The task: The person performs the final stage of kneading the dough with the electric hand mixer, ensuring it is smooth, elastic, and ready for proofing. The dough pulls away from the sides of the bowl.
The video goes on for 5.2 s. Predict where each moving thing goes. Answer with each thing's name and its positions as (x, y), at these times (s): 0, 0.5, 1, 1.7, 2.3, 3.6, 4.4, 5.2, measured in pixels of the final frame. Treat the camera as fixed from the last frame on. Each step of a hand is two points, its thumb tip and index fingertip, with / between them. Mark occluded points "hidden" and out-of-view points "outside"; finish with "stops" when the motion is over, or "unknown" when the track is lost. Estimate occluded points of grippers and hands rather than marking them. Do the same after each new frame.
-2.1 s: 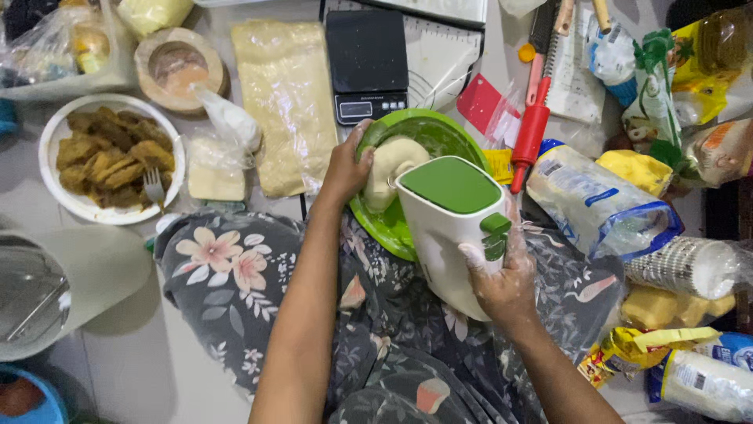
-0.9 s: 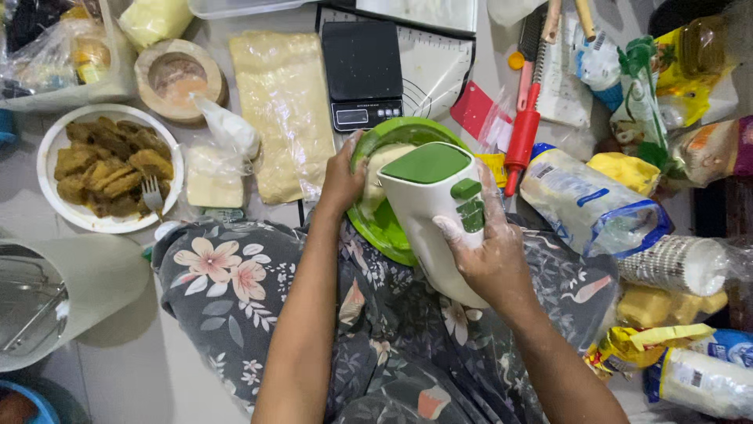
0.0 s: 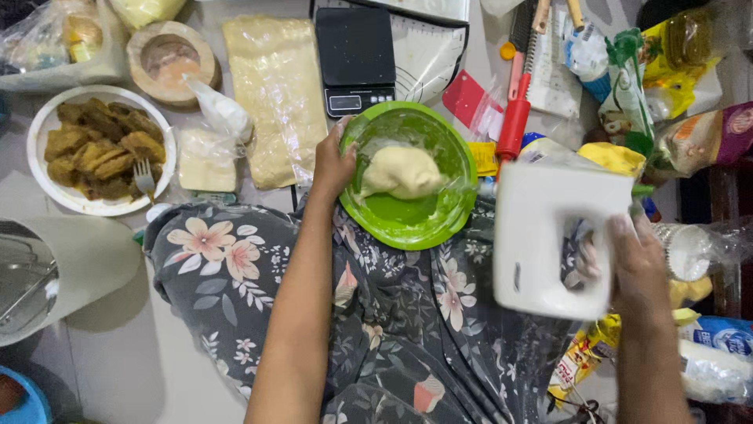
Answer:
white and green hand mixer: (560, 240) (395, 189) (543, 246) (463, 196) (512, 194) (416, 201) (425, 200) (534, 248)
green mixing bowl: (407, 175) (403, 166) (404, 176) (398, 174) (403, 171) (397, 164) (396, 164) (401, 175)
ball of dough: (401, 172) (380, 141) (411, 175) (385, 154) (390, 161) (371, 153) (371, 150) (393, 172)
left hand: (353, 146)/(352, 118) (354, 145)/(350, 112) (352, 151)/(348, 120) (351, 156)/(346, 120) (347, 138)/(339, 122) (360, 124)/(368, 106) (358, 124)/(364, 106) (357, 134)/(362, 115)
right hand: (608, 219)/(601, 219) (408, 244)/(439, 180) (585, 239)/(591, 222) (481, 178)/(518, 135) (548, 166)/(560, 148) (423, 210)/(462, 144) (440, 203)/(460, 169) (574, 240)/(577, 213)

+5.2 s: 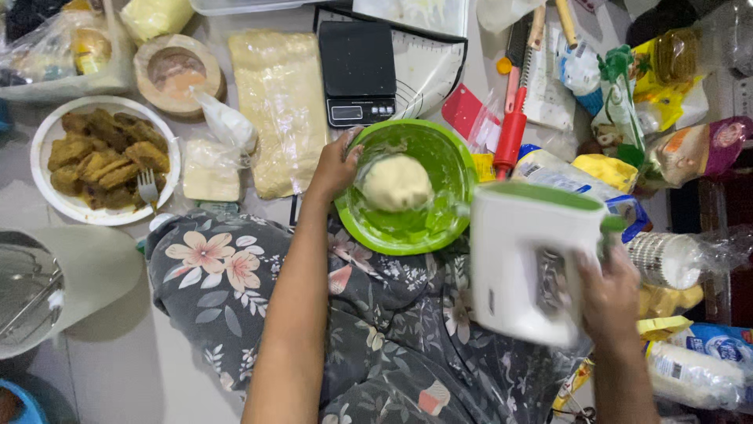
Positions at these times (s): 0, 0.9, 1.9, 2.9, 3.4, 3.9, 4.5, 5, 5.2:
white and green hand mixer: (535, 259) (473, 216) (428, 196) (467, 165) (433, 163) (458, 129) (472, 112) (471, 105) (504, 123)
green mixing bowl: (405, 186) (414, 168) stops
ball of dough: (397, 184) (447, 183) stops
left hand: (361, 146)/(365, 127) (450, 249)/(446, 230) (482, 291)/(450, 267) (498, 294)/(469, 235) (484, 248)/(434, 181) (505, 218)/(447, 129) (511, 213)/(452, 103) (508, 211)/(461, 99) (524, 219)/(490, 99)
right hand: (574, 251)/(577, 226) (514, 186)/(524, 157) unknown

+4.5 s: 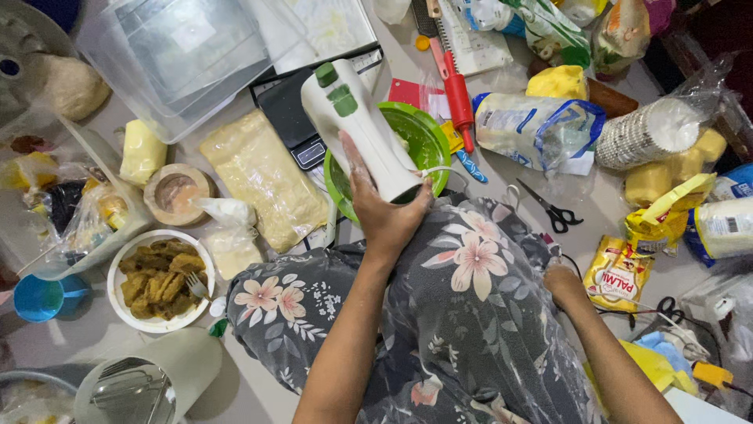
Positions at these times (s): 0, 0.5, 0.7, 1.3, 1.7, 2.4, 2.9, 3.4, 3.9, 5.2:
white and green hand mixer: (355, 127) (354, 122) (381, 123) (387, 129) (405, 163) (460, 176) (444, 155) (449, 156) (483, 238) (507, 210)
green mixing bowl: (387, 163) (387, 163) (387, 163) (387, 163) (387, 163) (387, 163) (387, 163) (386, 165) (407, 208) (399, 201)
ball of dough: (368, 183) (368, 183) (368, 183) (368, 183) (368, 183) (368, 183) (368, 183) (369, 168) (388, 200) (392, 193)
left hand: (428, 179)/(337, 129) (428, 178)/(342, 123) (441, 178)/(359, 114) (449, 190)/(367, 127) (470, 218)/(396, 171) (449, 261)/(441, 243) (315, 327)/(325, 318) (364, 216)/(331, 212) (359, 208)/(343, 179) (356, 213)/(359, 215)
right hand: (542, 272)/(550, 260) (645, 261)/(655, 259) (523, 227)/(540, 202) (507, 145)/(533, 77) (536, 135)/(533, 93) (467, 166)/(489, 113) (438, 145)/(453, 83) (454, 143)/(475, 85) (503, 246)/(502, 192) (530, 208)/(541, 148)

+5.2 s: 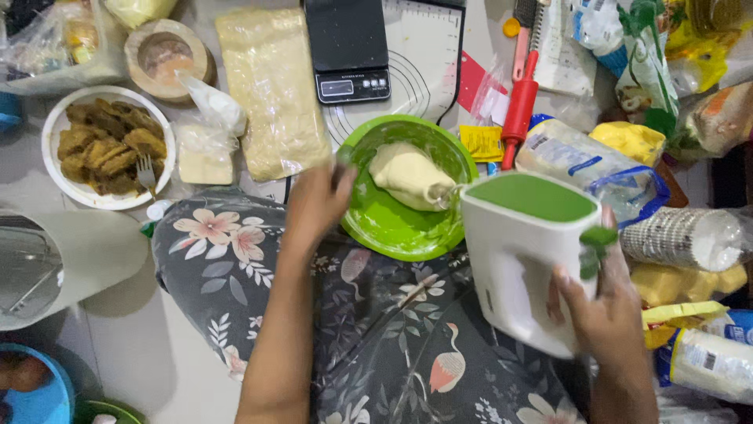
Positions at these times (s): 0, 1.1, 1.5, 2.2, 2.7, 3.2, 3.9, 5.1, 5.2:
white and green hand mixer: (532, 257) (506, 231) (526, 300) (500, 257) (433, 279) (553, 290) (485, 252) (478, 304) (444, 293)
green mixing bowl: (407, 187) (409, 213) (410, 224) (399, 223) (399, 216) (401, 222) (394, 219) (401, 227) (402, 226)
ball of dough: (411, 177) (383, 201) (385, 224) (379, 207) (372, 219) (385, 222) (377, 204) (382, 242) (375, 231)
left hand: (358, 181)/(360, 183) (351, 180)/(354, 192) (411, 157)/(408, 141) (393, 159)/(398, 149) (393, 158)/(398, 147) (387, 165)/(388, 150) (377, 162)/(376, 149) (381, 168)/(382, 155) (383, 168)/(382, 154)
right hand: (560, 268)/(608, 206) (547, 217)/(568, 181) (565, 294)/(565, 256) (544, 239)/(546, 242) (456, 324)/(486, 269) (597, 284)/(593, 274) (515, 265)/(524, 249) (508, 344)/(536, 292) (467, 340)/(500, 289)

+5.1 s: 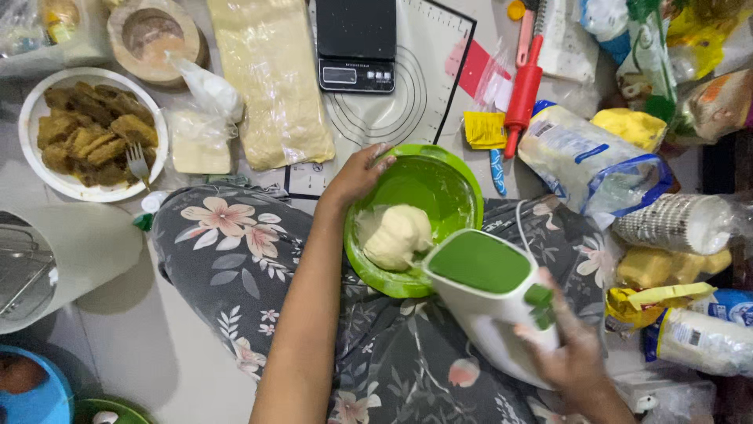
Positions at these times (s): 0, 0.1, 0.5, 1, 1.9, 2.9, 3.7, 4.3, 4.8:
white and green hand mixer: (492, 297) (459, 287) (464, 245) (488, 262) (509, 295) (468, 266) (482, 268) (470, 256) (458, 250)
ball of dough: (395, 236) (387, 227) (373, 210) (378, 211) (389, 227) (374, 211) stops
left hand: (392, 160)/(391, 146) (393, 160)/(390, 145) (389, 155)/(385, 141) (381, 157)/(380, 143) (389, 161)/(388, 145) (382, 159)/(377, 144) (345, 173)/(343, 164) outside (34, 217)/(51, 188)
right hand: (522, 336)/(550, 285) (483, 333)/(517, 283) (489, 257)/(511, 206) (553, 234)/(515, 249) (530, 303)/(549, 249) (481, 275)/(522, 213) (507, 275)/(543, 247) (496, 247)/(522, 210) (484, 239)/(508, 203)

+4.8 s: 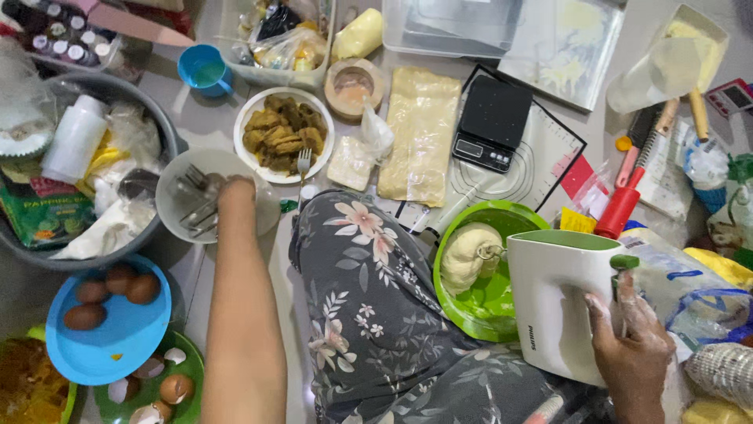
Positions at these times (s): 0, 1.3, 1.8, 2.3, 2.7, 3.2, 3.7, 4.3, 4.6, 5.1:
white and green hand mixer: (565, 304) (541, 344) (537, 348) (537, 348) (537, 348) (537, 348) (537, 348) (537, 348) (535, 345) (534, 342)
left hand: (212, 176)/(227, 161) (193, 178)/(192, 175) (216, 185)/(220, 187) (211, 177)/(216, 178) (215, 229)/(225, 228) (494, 228)/(491, 187) (554, 272)/(559, 260) (533, 282)/(532, 283) (522, 270)/(516, 278) (460, 231)/(460, 222)
right hand: (592, 301)/(625, 275) (544, 375)/(580, 327) (533, 290)/(523, 230) (433, 286)/(410, 236) (428, 273)/(419, 212) (578, 252)/(561, 239) unknown

